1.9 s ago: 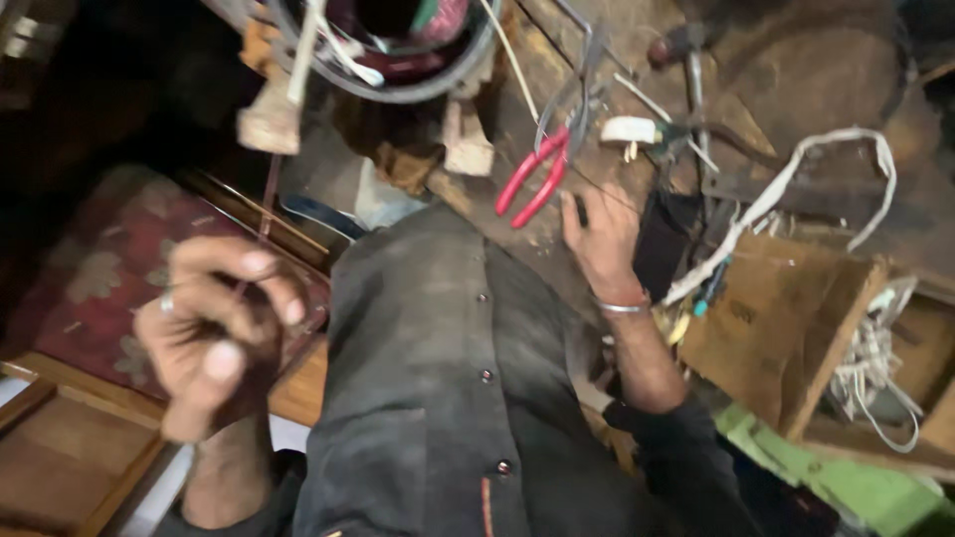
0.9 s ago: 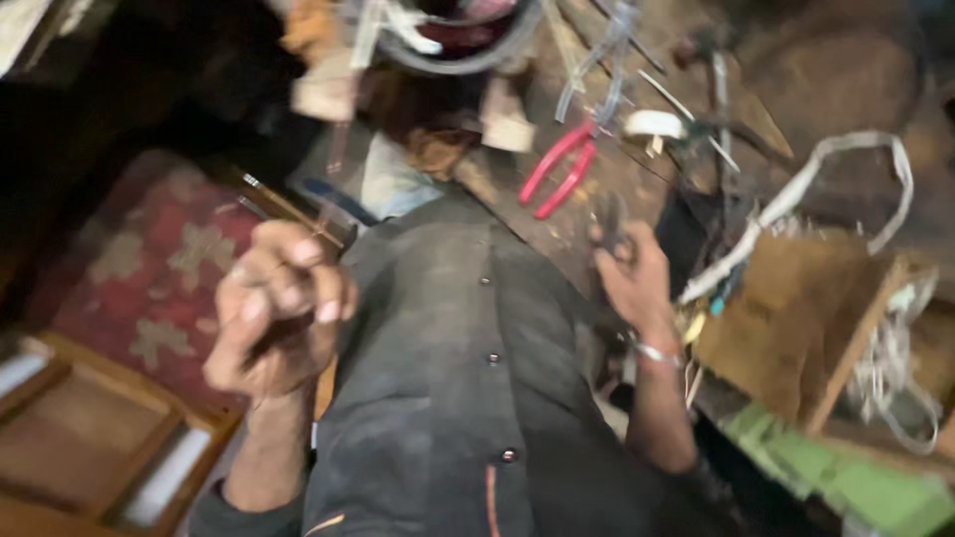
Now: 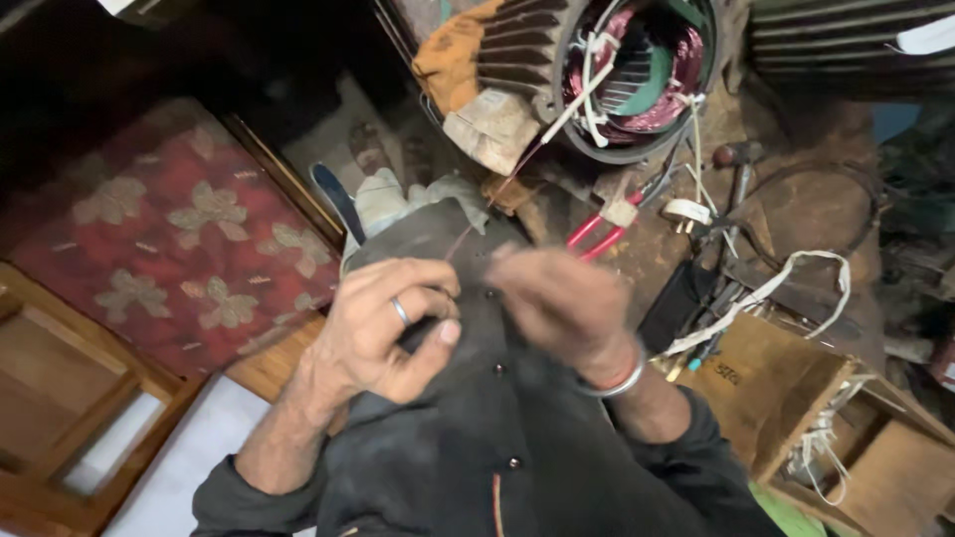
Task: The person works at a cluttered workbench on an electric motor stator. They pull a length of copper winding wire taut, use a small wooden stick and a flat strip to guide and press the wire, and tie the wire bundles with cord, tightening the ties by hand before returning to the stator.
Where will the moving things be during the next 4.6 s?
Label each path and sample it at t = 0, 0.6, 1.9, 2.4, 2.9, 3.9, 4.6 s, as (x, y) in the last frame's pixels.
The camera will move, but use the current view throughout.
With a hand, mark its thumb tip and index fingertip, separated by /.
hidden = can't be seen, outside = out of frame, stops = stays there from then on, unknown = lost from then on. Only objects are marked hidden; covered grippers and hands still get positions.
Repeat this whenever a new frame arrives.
copper lead wire with white sleeve: (507, 182) (501, 193) (490, 191) (497, 184) (499, 177) (496, 181) (483, 176)
flat dark metal blade: (592, 225) (560, 166) hidden hidden hidden hidden hidden
left hand: (444, 324)/(438, 317) (417, 317)/(427, 324) (387, 314)/(403, 318) (434, 331)/(427, 332) (429, 331)/(411, 318) (371, 307)/(397, 308) (364, 306)/(405, 287)
right hand: (517, 264)/(515, 252) (549, 234)/(542, 235) (517, 264)/(517, 260) (528, 269)/(530, 258) (531, 251)/(525, 244) (531, 237)/(530, 244) (514, 273)/(510, 265)

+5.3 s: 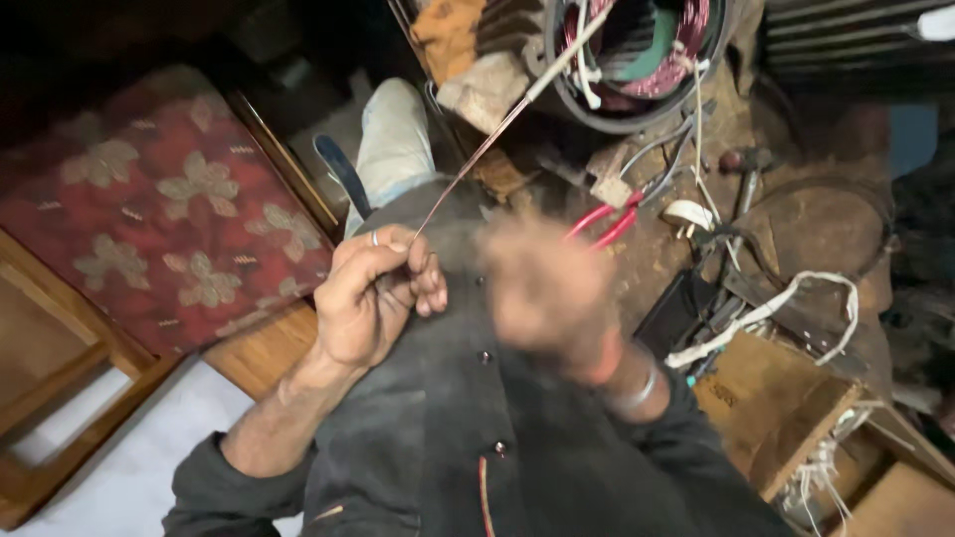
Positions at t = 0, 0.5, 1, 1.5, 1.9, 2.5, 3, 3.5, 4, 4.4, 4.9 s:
copper lead wire with white sleeve: (480, 154) (480, 153) (475, 138) (480, 127) (475, 125) (476, 111) (471, 117) (483, 133) (484, 133) (484, 135) (468, 135)
flat dark metal blade: hidden hidden hidden hidden hidden hidden hidden (601, 121) (566, 131) (531, 142) (528, 138)
left hand: (387, 250)/(410, 269) (376, 252)/(398, 275) (367, 244)/(390, 267) (375, 224)/(394, 246) (377, 211)/(392, 234) (384, 195)/(397, 217) (377, 194)/(388, 220) (407, 234)/(452, 192) (408, 219)/(393, 226) (399, 235)/(412, 265) (377, 215)/(389, 250)
right hand: (522, 236)/(510, 233) (502, 230)/(495, 197) (506, 241)/(504, 240) (500, 214)/(500, 199) (503, 220)/(502, 207) (499, 196)/(498, 199) (490, 210)/(487, 204) (576, 177)/(590, 153) (502, 230)/(504, 217) (507, 218)/(506, 216) (518, 212)/(512, 189)

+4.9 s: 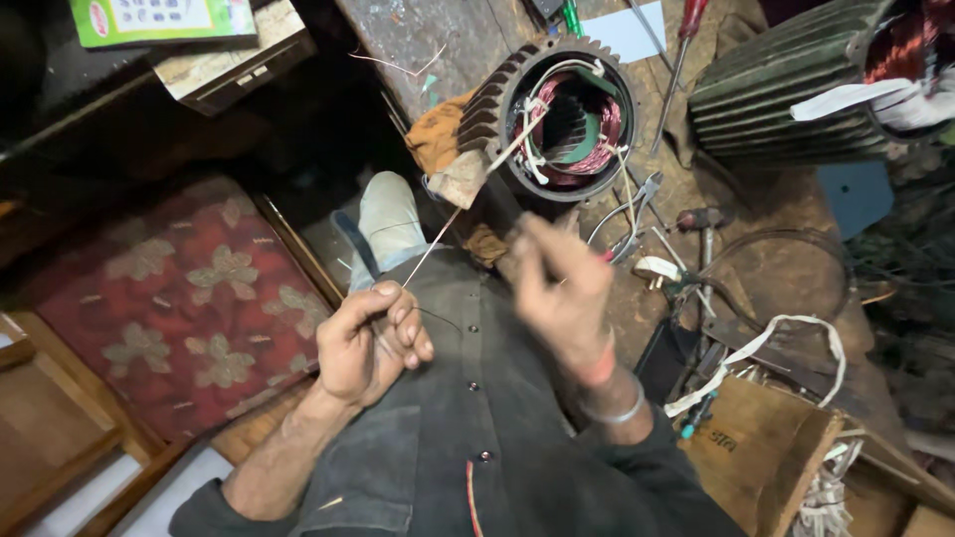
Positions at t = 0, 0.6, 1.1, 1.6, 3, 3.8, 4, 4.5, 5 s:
copper lead wire with white sleeve: (457, 213) (458, 214) (456, 212) (462, 213) (414, 140) (465, 212) (459, 217) (434, 213) (451, 212)
flat dark metal blade: (504, 212) hidden hidden hidden (491, 238) hidden hidden hidden (511, 219)
left hand: (380, 285)/(392, 316) (397, 281)/(389, 281) (395, 282)/(384, 285) (384, 292)/(394, 317) (395, 244)/(322, 165) (397, 304)/(407, 331) (393, 307)/(400, 334) (345, 295)/(346, 332) (345, 345)/(395, 320)
right hand: (502, 273)/(495, 253) (486, 283)/(483, 267) (487, 284)/(483, 277) (489, 274)/(485, 274) (502, 268)/(506, 250) (494, 290)/(491, 283) (488, 291)/(485, 282) (473, 298)/(468, 296) (515, 270)/(519, 257)

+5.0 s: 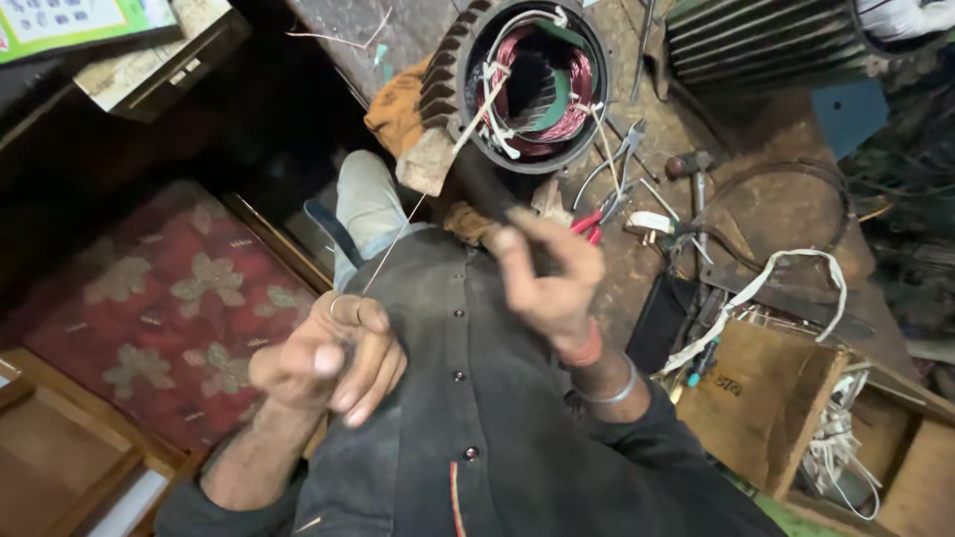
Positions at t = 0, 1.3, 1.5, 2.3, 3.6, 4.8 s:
flat dark metal blade: (489, 194) hidden hidden (456, 204) hidden hidden
left hand: (330, 356)/(378, 323) (370, 308)/(383, 333) (366, 305)/(379, 332) (354, 308)/(367, 335) (348, 284)/(339, 286) (347, 286)/(333, 301)
right hand: (501, 247)/(503, 232) (463, 271)/(457, 264) (468, 276)/(463, 274) (457, 270)/(454, 257) (453, 277)/(448, 267) (467, 274)/(465, 273)

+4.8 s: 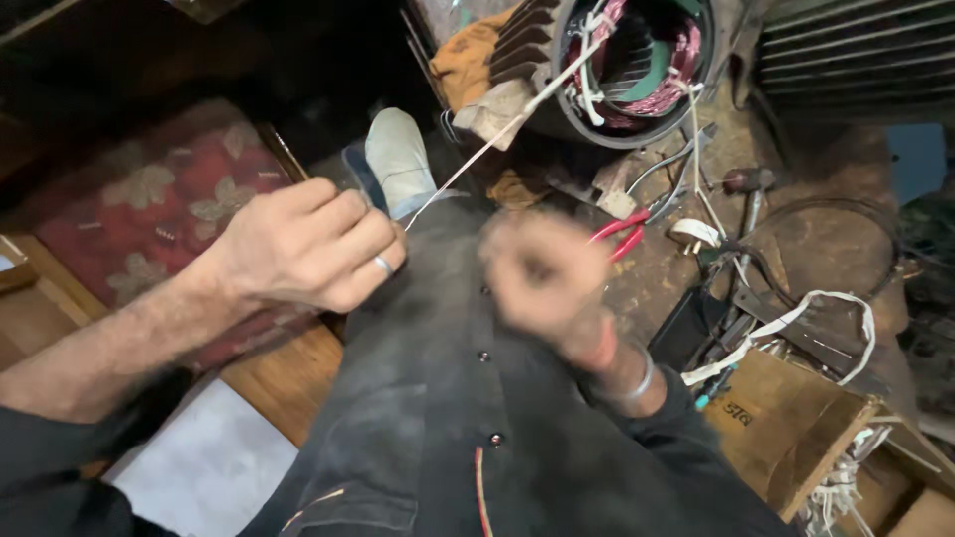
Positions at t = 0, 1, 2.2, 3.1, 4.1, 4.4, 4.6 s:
copper lead wire with white sleeve: (475, 158) (456, 116) (456, 116) (456, 116) (471, 159) (463, 164) (469, 154)
flat dark metal blade: hidden (405, 228) (316, 250) (389, 181) (539, 203) (515, 153) (518, 158)
dark blue phone: (363, 173) (336, 225) hidden hidden hidden hidden hidden
left hand: (383, 231)/(366, 243) (383, 206)/(375, 205) (325, 316)/(340, 291) (326, 253)/(331, 239) (368, 236)/(367, 270) (363, 241)/(358, 280) (363, 242)/(358, 280)
right hand: (504, 246)/(502, 244) (409, 241)/(418, 219) (301, 313)/(316, 275) (392, 221)/(391, 186) (516, 233)/(514, 211) (480, 214)/(471, 198) (483, 228)/(471, 212)

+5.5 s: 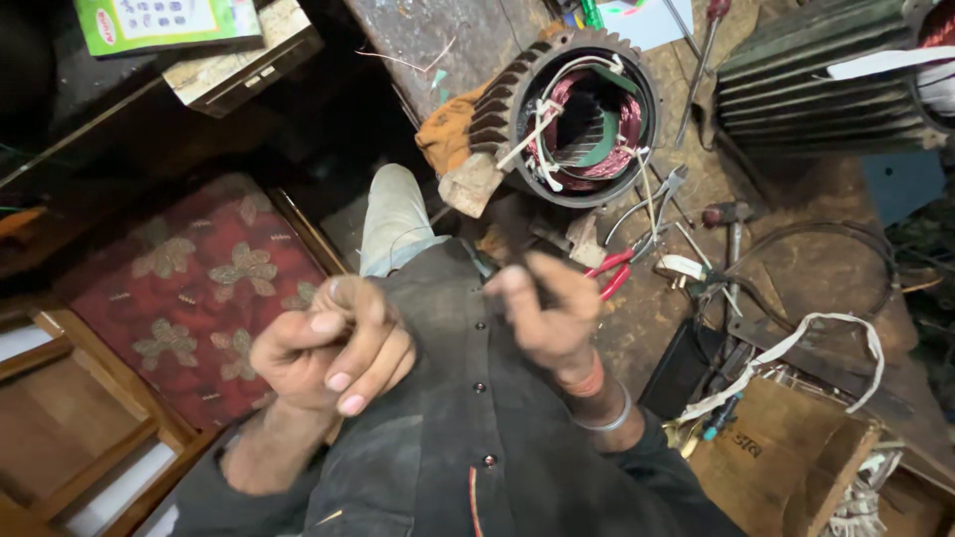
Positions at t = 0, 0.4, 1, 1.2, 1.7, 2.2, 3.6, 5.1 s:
copper lead wire with white sleeve: (470, 186) (427, 158) (462, 220) (459, 220) (456, 219) (455, 215) (402, 100) (453, 215)
flat dark metal blade: (512, 231) (508, 248) (502, 205) (503, 206) (504, 208) (496, 206) (509, 240) hidden
left hand: (330, 318)/(366, 305) (343, 204)/(311, 191) (392, 307)/(392, 341) (376, 302)/(374, 340) (365, 298)/(365, 337) (359, 299)/(357, 338) (356, 197)/(262, 106) (357, 304)/(357, 335)
right hand: (506, 280)/(493, 280) (513, 275)/(503, 256) (483, 272)/(475, 258) (476, 277)/(465, 274) (473, 273)/(466, 265) (481, 277)/(471, 262) (510, 278)/(505, 268) (484, 298)/(474, 295)

